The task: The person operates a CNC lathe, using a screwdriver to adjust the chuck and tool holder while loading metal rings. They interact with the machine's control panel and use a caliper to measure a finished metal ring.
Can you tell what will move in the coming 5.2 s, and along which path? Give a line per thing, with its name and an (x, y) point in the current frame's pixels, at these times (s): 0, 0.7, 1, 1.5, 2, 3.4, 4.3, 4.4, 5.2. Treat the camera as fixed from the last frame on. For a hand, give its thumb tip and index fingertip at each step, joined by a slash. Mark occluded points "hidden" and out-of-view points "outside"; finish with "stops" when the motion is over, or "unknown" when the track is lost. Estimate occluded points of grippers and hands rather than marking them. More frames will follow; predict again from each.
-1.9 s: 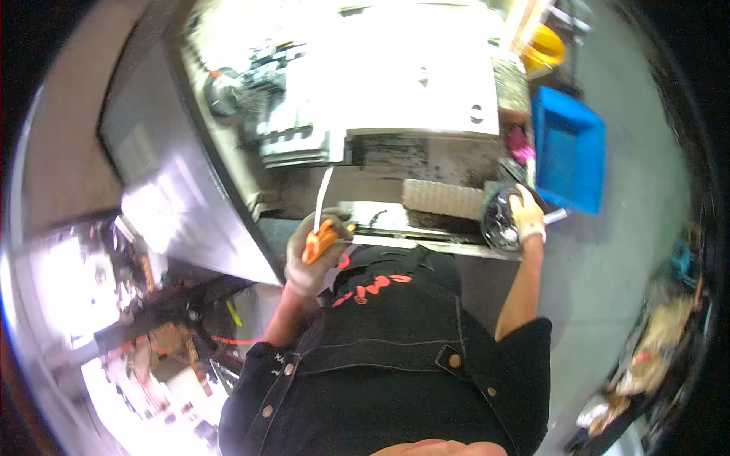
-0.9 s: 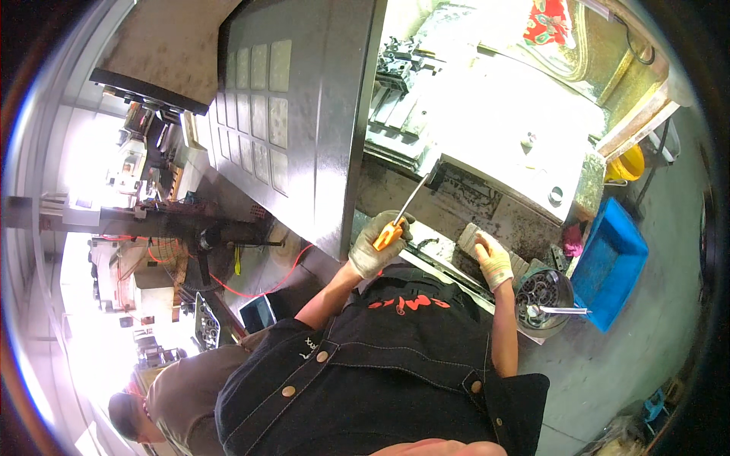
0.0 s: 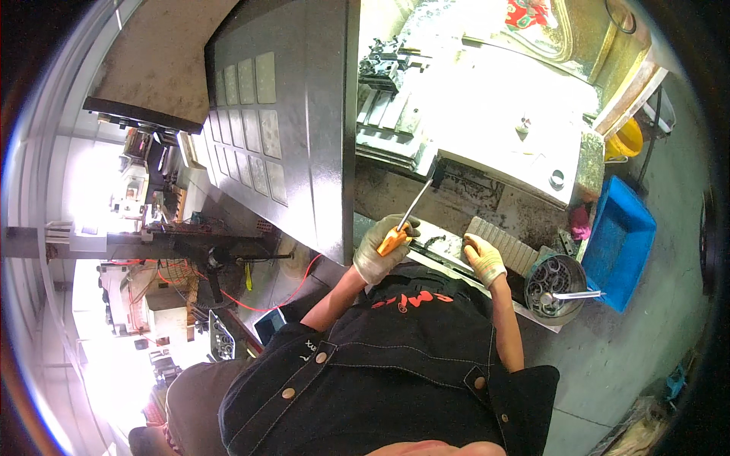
orange air blow gun with metal nozzle: (394, 238) (395, 236) (396, 237) (395, 236) (396, 236) (395, 235) (389, 229) (384, 227) (368, 216)
left hand: (407, 249)/(412, 228) (407, 247)/(413, 225) (407, 248)/(413, 226) (408, 251)/(414, 226) (409, 248)/(413, 227) (408, 249)/(414, 224) (403, 241)/(407, 220) (400, 239)/(402, 217) (380, 230)/(381, 202)

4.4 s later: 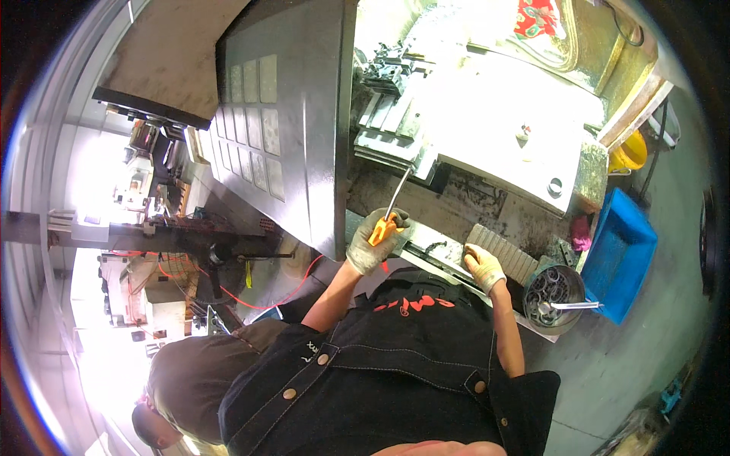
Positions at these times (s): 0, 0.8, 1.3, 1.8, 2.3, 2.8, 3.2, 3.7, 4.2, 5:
orange air blow gun with metal nozzle: (382, 229) (367, 218) (369, 228) (368, 230) (368, 230) (370, 230) (368, 235) (330, 265) (326, 260) (273, 214)
left hand: (398, 242)/(401, 221) (379, 232)/(380, 205) (381, 238)/(381, 213) (380, 241)/(381, 218) (380, 243)/(381, 216) (382, 241)/(382, 217) (377, 244)/(383, 222) (344, 278)/(354, 268) (338, 273)/(349, 263) (285, 228)/(288, 204)
right hand: (467, 257)/(468, 246) (465, 258)/(464, 248) (455, 259)/(455, 248) (450, 261)/(450, 251) (449, 259)/(449, 249) (450, 259)/(450, 250) (445, 252)/(447, 242) (379, 226)/(380, 216) (360, 235)/(362, 219) (325, 169)/(324, 167)

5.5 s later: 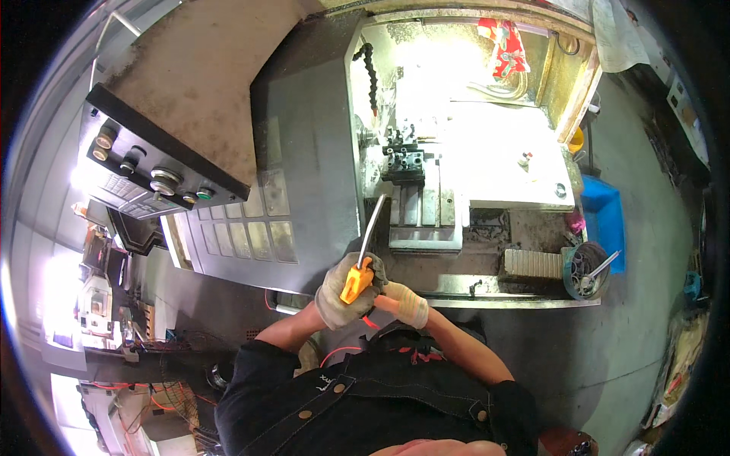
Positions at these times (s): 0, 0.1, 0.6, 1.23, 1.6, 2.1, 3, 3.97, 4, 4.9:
orange air blow gun with metal nozzle: (357, 280) (361, 285) (389, 302) (393, 315) (374, 314) (338, 307) (311, 310) (307, 304) (309, 303) (455, 291)
machined metal ring: hidden hidden hidden hidden (377, 134) (377, 134) (368, 140) (389, 166) (395, 169) (508, 246)
left hand: (374, 289)/(374, 267) (381, 296)/(382, 277) (408, 313)/(416, 297) (414, 322)/(416, 310) (398, 320)/(397, 306) (363, 312)/(356, 302) (334, 314)/(334, 302) (333, 309)/(330, 303) (332, 310)/(329, 304) (450, 300)/(449, 292)
right hand: (372, 301)/(360, 292) (384, 300)/(373, 292) (415, 311)/(402, 295) (404, 319)/(403, 287) (391, 321)/(389, 287) (364, 317)/(361, 285) (365, 135)/(374, 128) (398, 150)/(383, 154) (403, 155)/(385, 159) (514, 236)/(507, 237)

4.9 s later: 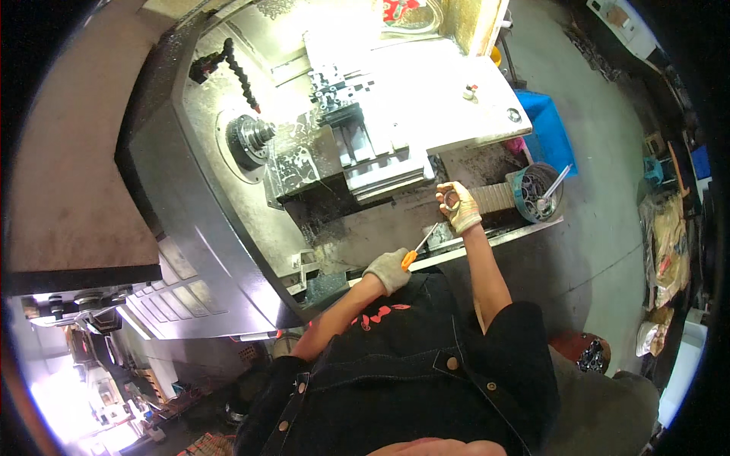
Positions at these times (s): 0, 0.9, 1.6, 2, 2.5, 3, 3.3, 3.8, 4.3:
orange air blow gun with metal nozzle: (409, 258) (413, 260) (412, 262) (399, 259) (390, 265) (375, 288) (375, 305) (392, 363) (404, 409)
machined metal ring: (449, 198) (451, 214) (470, 212) (506, 199) (534, 187) hidden hidden hidden hidden
left hand: (407, 269)/(404, 260) (412, 272)/(409, 260) (412, 272)/(411, 260) (402, 267)/(400, 254) (395, 272)/(393, 258) (377, 295)/(378, 282) (375, 315)/(378, 298) (382, 368)/(390, 359) (391, 411)/(402, 404)
right hand: (454, 181)/(446, 184) (448, 199)/(442, 203) (470, 202)/(460, 201) (506, 197)/(510, 189) (530, 184)/(536, 180) (475, 234)/(475, 226) (426, 290)/(430, 275) (442, 356)/(439, 343) (436, 423)/(439, 407)

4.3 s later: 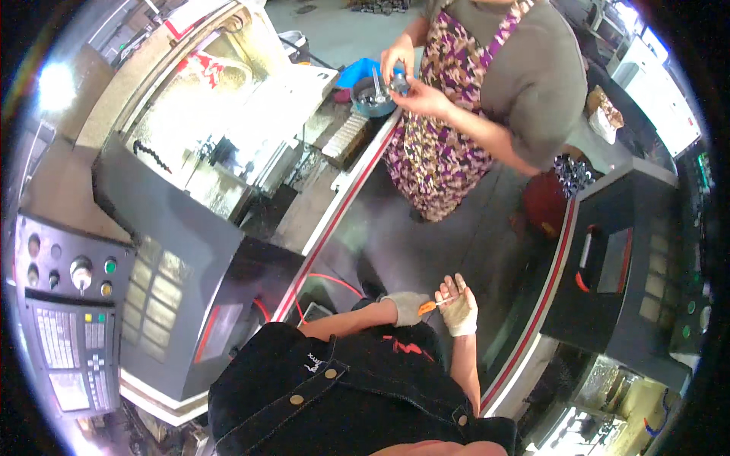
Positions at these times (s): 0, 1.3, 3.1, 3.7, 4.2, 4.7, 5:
orange air blow gun with metal nozzle: (428, 307) (507, 387) (541, 389) (542, 371) (556, 370) (592, 376) (602, 381)
metal ring blank: hidden hidden hidden hidden (547, 428) (595, 392) (605, 388)
left hand: (419, 318)/(424, 306) (501, 391)/(508, 393) (536, 394)/(537, 389) (533, 374)/(539, 370) (551, 377)/(551, 373) (587, 378)/(588, 369) (600, 380)/(601, 371)
right hand: (465, 289)/(455, 277) outside outside unknown

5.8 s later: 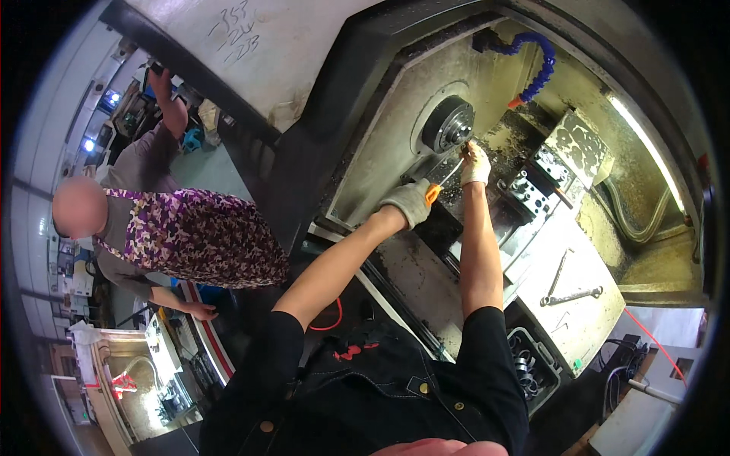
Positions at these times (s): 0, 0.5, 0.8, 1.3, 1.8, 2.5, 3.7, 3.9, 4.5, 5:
orange air blow gun with metal nozzle: (432, 193) (382, 232) (361, 234) (344, 243) (346, 242) (339, 248) (319, 278) (306, 281) (318, 245) (300, 135)
metal ring blank: (467, 148) (465, 142) (471, 136) (478, 136) (479, 135) (480, 134) (479, 138) (461, 138) (478, 136) (489, 136)
left hand: (429, 202)/(421, 190) (392, 239)/(387, 220) (368, 244)/(364, 226) (353, 252)/(348, 232) (355, 250)/(348, 232) (348, 256)/(341, 238) (331, 278)/(327, 268) (330, 279)/(325, 263) (330, 247)/(329, 230) (299, 148)/(305, 126)
right hand: (472, 143)/(471, 142) (467, 142)/(470, 142) (471, 135)/(474, 137) (480, 135)/(483, 136) (480, 130)/(481, 134) (484, 133)/(485, 133) (480, 136)/(480, 137) (479, 141)/(482, 136) (480, 132)/(482, 134) (491, 133)/(492, 134)

